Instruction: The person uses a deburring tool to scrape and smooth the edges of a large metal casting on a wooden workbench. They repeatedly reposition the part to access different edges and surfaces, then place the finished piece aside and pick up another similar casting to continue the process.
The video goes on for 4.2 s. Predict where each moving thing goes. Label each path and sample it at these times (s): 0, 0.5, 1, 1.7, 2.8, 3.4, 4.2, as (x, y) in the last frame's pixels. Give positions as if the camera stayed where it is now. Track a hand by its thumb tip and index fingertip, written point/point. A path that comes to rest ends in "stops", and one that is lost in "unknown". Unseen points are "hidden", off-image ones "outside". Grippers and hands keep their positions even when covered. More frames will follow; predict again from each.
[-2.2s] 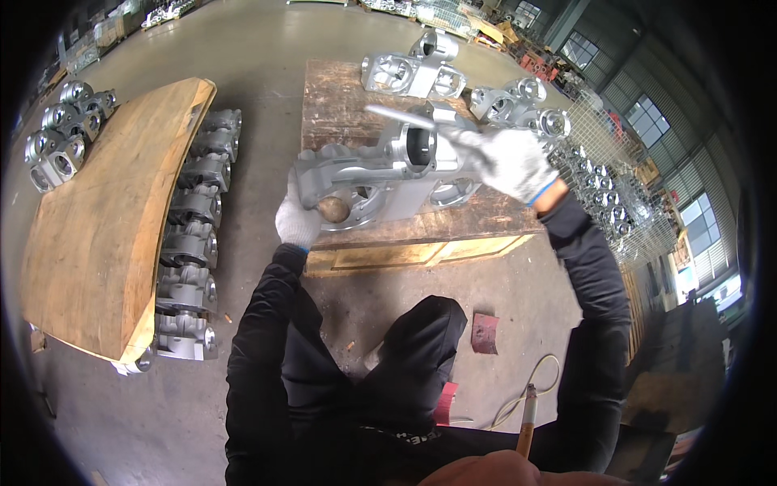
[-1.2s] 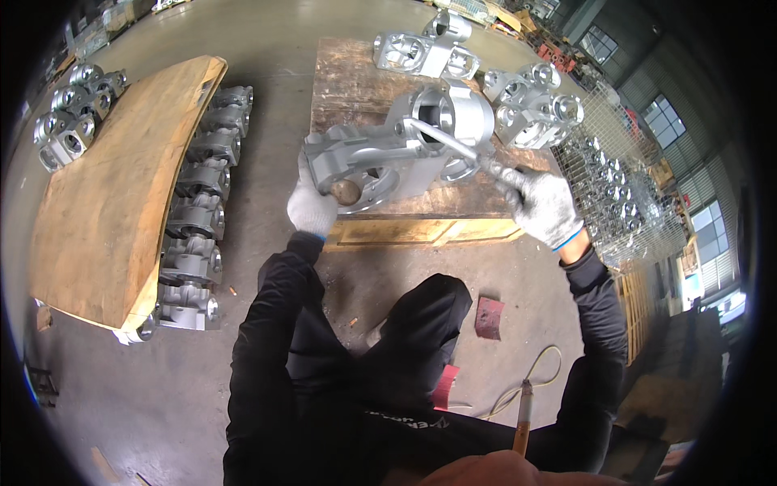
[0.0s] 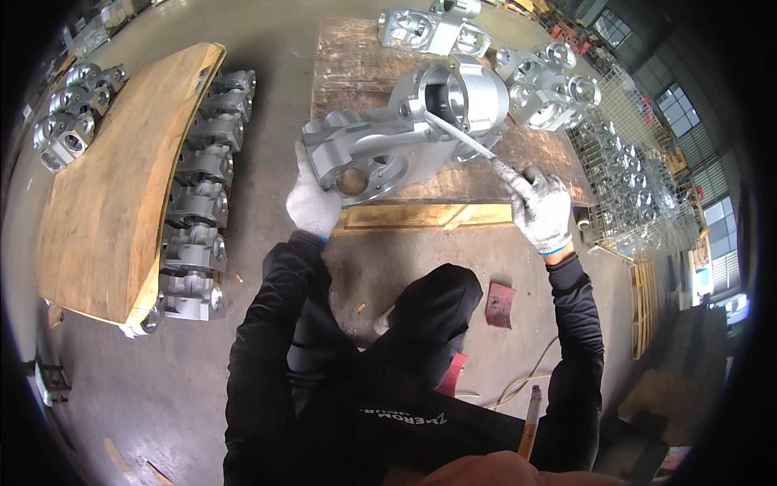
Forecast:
metal file with green handle: (476, 147) (445, 136) (431, 137) (438, 156) (428, 142) (395, 146) (361, 164)
right hand: (507, 180)/(487, 154) (484, 178)/(467, 154) (467, 178)/(449, 156) (470, 189)/(457, 172) (429, 190)/(431, 167) (403, 191)/(406, 166) (375, 195)/(372, 165)

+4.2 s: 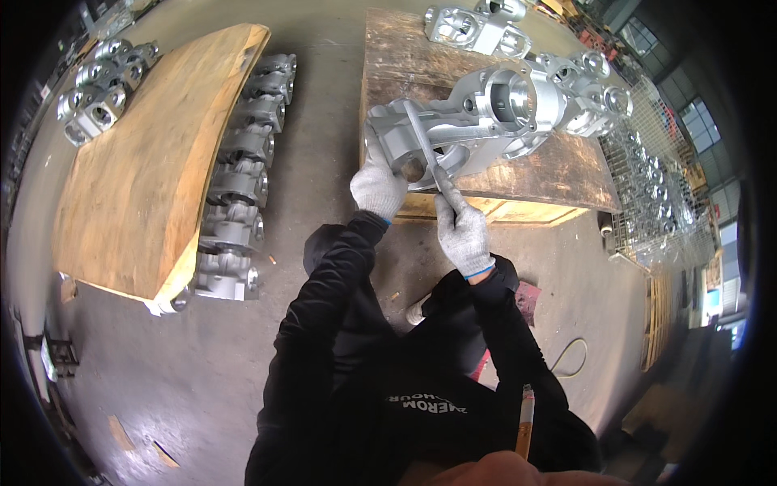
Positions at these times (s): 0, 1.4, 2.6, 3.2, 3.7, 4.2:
metal file with green handle: (427, 152) (386, 148) (505, 161) (516, 145) (499, 137) (520, 156)
left hand: (399, 174)/(361, 129) (400, 173)/(364, 144) (486, 140)/(496, 167) (493, 125)/(509, 148) (447, 159)/(476, 192) (503, 136)/(524, 174)
right hand: (439, 183)/(438, 154) (410, 197)/(404, 173) (535, 183)/(528, 182) (558, 188)/(546, 160) (528, 165)/(533, 167) (551, 181)/(543, 170)

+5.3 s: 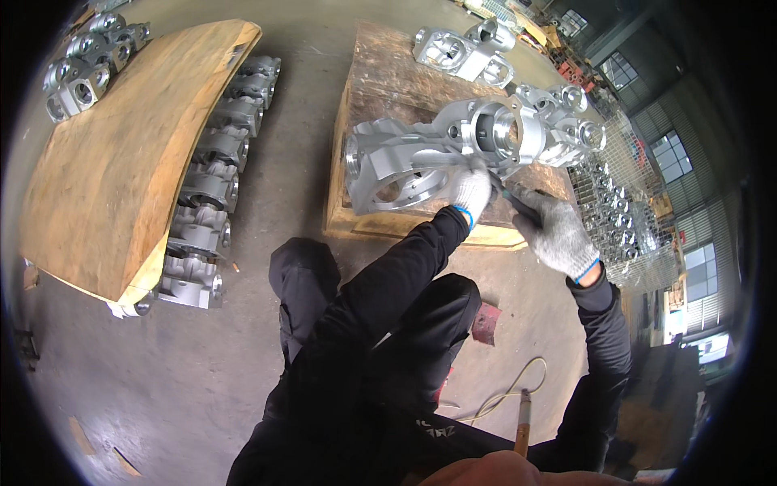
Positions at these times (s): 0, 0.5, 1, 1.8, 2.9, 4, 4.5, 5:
metal file with green handle: (495, 183) (466, 133) (421, 127) (394, 124) (360, 116) (356, 107) (375, 105) (382, 111)
left hand: (476, 152)/(490, 179) (389, 209)/(367, 183) (372, 203)/(350, 167) (375, 204)/(353, 170) (371, 187)/(351, 161) (364, 171)/(351, 146) stops
right hand: (522, 213)/(512, 190) (467, 139)/(465, 141) (433, 123)/(438, 125) (409, 130)/(406, 128) (382, 121)/(379, 116) (389, 114)/(377, 110) (403, 116)/(393, 110) (419, 122)/(404, 108)

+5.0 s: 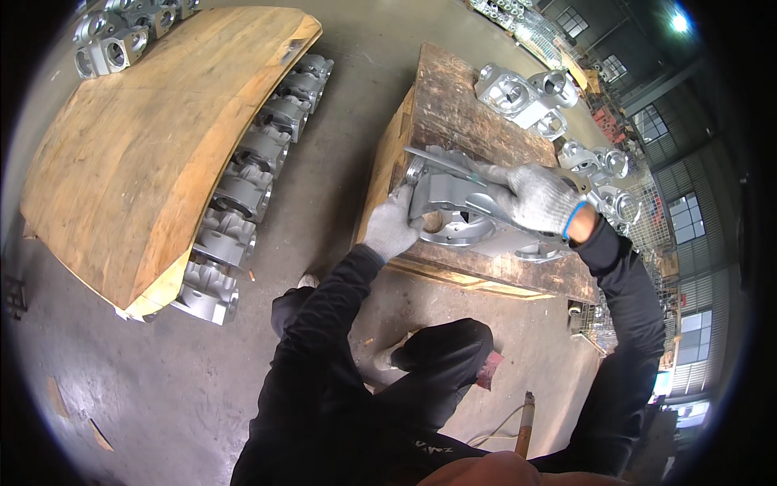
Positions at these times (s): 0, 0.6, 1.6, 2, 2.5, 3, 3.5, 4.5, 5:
metal file with green handle: (459, 168) (433, 161) (438, 164) (425, 155) (434, 149) (432, 157) (441, 163) (436, 176) (438, 189)
right hand: (495, 191)/(481, 169) (477, 186)/(461, 168) (476, 178)/(459, 163) (464, 168)/(449, 155) (461, 148)/(452, 141) (473, 177)/(458, 162) (468, 168)/(455, 159) (479, 201)/(465, 184) (479, 220)/(466, 204)

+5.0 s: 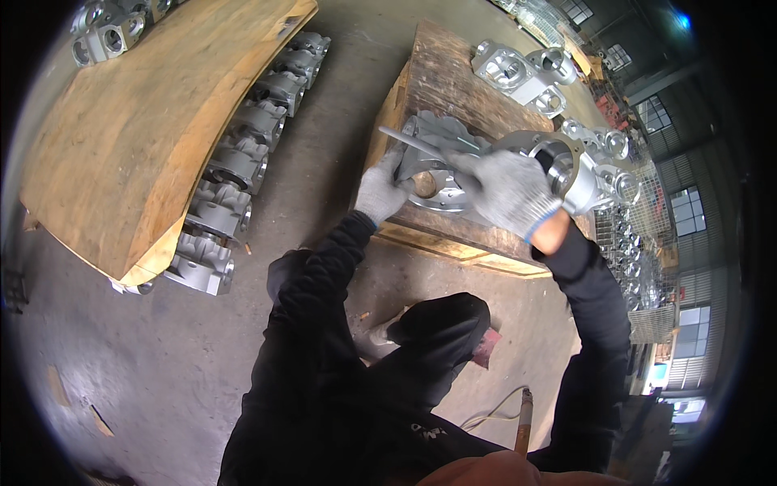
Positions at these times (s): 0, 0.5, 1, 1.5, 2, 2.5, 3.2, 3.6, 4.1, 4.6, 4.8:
large silver metal casting: (492, 176) (493, 172) (490, 173) (501, 180) (507, 185) (512, 189) (521, 198) (519, 193) (512, 187) (487, 162) (487, 162)
metal file with green handle: (427, 148) (428, 167) (428, 136) (451, 134) (585, 199) (572, 250) (563, 255) (570, 242) (569, 200) (583, 214) (584, 175)
left hand: (409, 181)/(400, 149) (405, 181)/(393, 148) (406, 181)/(395, 149) (412, 175)/(391, 133) (396, 161)/(402, 136) (381, 141)/(389, 129) (561, 138)/(561, 122) (552, 131)/(551, 110) (548, 146)/(537, 138) (515, 82)/(499, 91) (511, 89)/(496, 97)
right hand: (469, 178)/(456, 163) (460, 193)/(448, 171) (459, 163)/(451, 150) (474, 167)/(473, 139) (573, 257)/(588, 237) (551, 289)/(557, 276) (544, 271)/(537, 276) (556, 261)/(544, 262) (558, 205)/(550, 204) (566, 243)/(561, 234) (588, 206)/(593, 182)

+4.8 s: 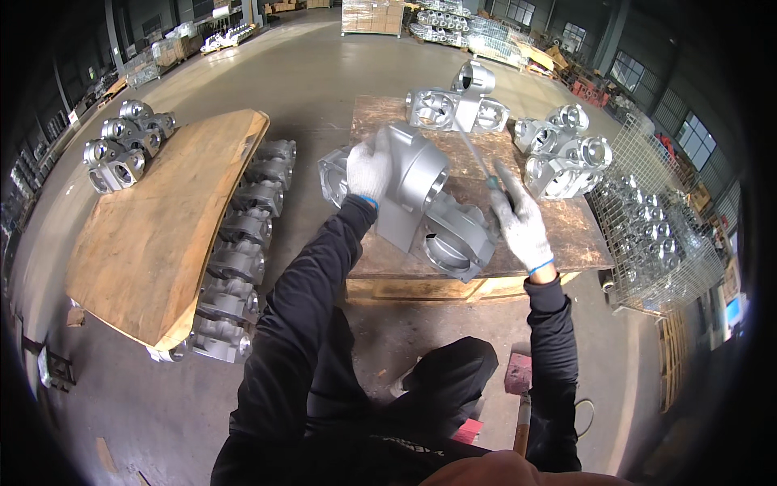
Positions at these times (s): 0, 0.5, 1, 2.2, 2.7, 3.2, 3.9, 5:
large silver metal casting: (410, 200) (389, 226) (388, 230) (401, 210) (409, 205) (410, 203) (408, 207) (398, 214)
metal file with green handle: (481, 165) (392, 192) (339, 206) (370, 150) (393, 129) (405, 130) (379, 139) (365, 163)
left hand: (384, 132)/(386, 144) (319, 230)/(339, 245) (320, 243)/(338, 256) (354, 170)/(372, 182) (380, 134)/(398, 156) (383, 155)/(385, 158) (385, 168)/(390, 166) (313, 162)/(311, 150)
right hand: (497, 192)/(499, 167) (435, 192)/(428, 185) (387, 201)/(360, 194) (420, 160)/(405, 149) (426, 132)/(415, 130) (444, 138)/(431, 128) (407, 141)/(411, 139) (390, 175)/(394, 168)

